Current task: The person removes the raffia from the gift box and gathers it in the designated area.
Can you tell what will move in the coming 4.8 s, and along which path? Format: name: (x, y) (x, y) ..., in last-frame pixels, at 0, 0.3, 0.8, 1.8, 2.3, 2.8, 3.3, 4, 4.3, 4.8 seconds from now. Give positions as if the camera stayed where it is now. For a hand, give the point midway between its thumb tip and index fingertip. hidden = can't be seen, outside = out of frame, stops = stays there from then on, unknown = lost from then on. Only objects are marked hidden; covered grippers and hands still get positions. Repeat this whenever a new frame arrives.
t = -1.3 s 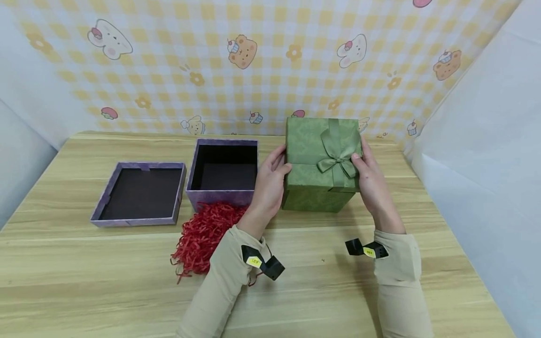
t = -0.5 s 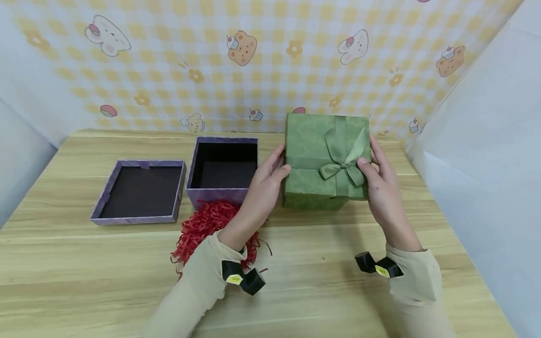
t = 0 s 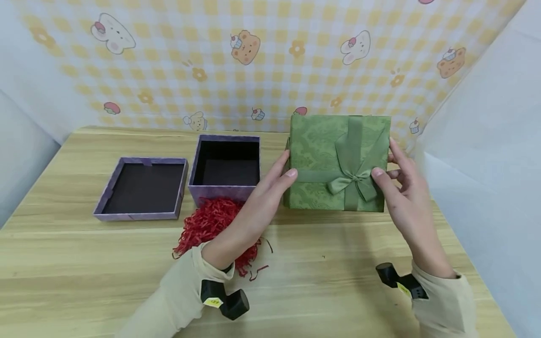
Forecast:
green gift box lid with bow: (339, 163) (351, 151) (354, 143) (381, 152) (383, 162) (376, 167) (371, 171) (369, 175) (364, 169) (364, 169)
left hand: (288, 157) (293, 150) (310, 149) (305, 167) (300, 168) stops
right hand: (382, 153) (394, 152) (406, 158) (432, 172) (430, 178) (417, 179) (409, 180) (409, 185) (425, 173) (385, 145)

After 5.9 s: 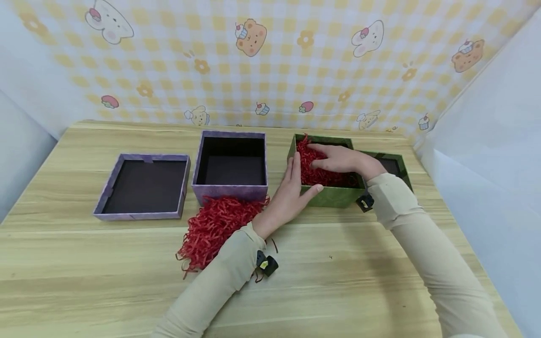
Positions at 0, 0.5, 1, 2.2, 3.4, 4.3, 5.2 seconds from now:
bunch of red raffia: (316, 167) (313, 165) (312, 169) (308, 172) (332, 162) (352, 146) (375, 153)
right hand: (306, 152) (300, 167) (302, 172) (302, 181) (320, 152) (337, 140) (359, 151)

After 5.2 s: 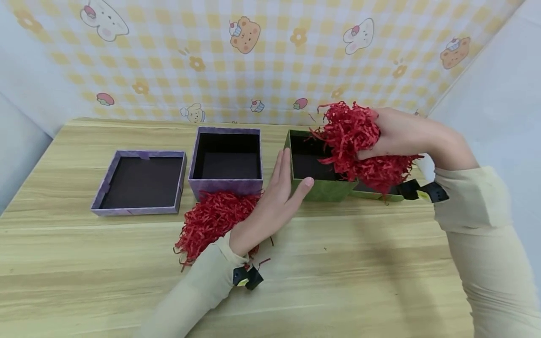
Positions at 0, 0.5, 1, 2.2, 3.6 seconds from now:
bunch of red raffia: (364, 146) (377, 146) (376, 171) (345, 235) (324, 230)
right hand: (350, 146) (361, 146) (358, 165) (330, 229) (322, 223)

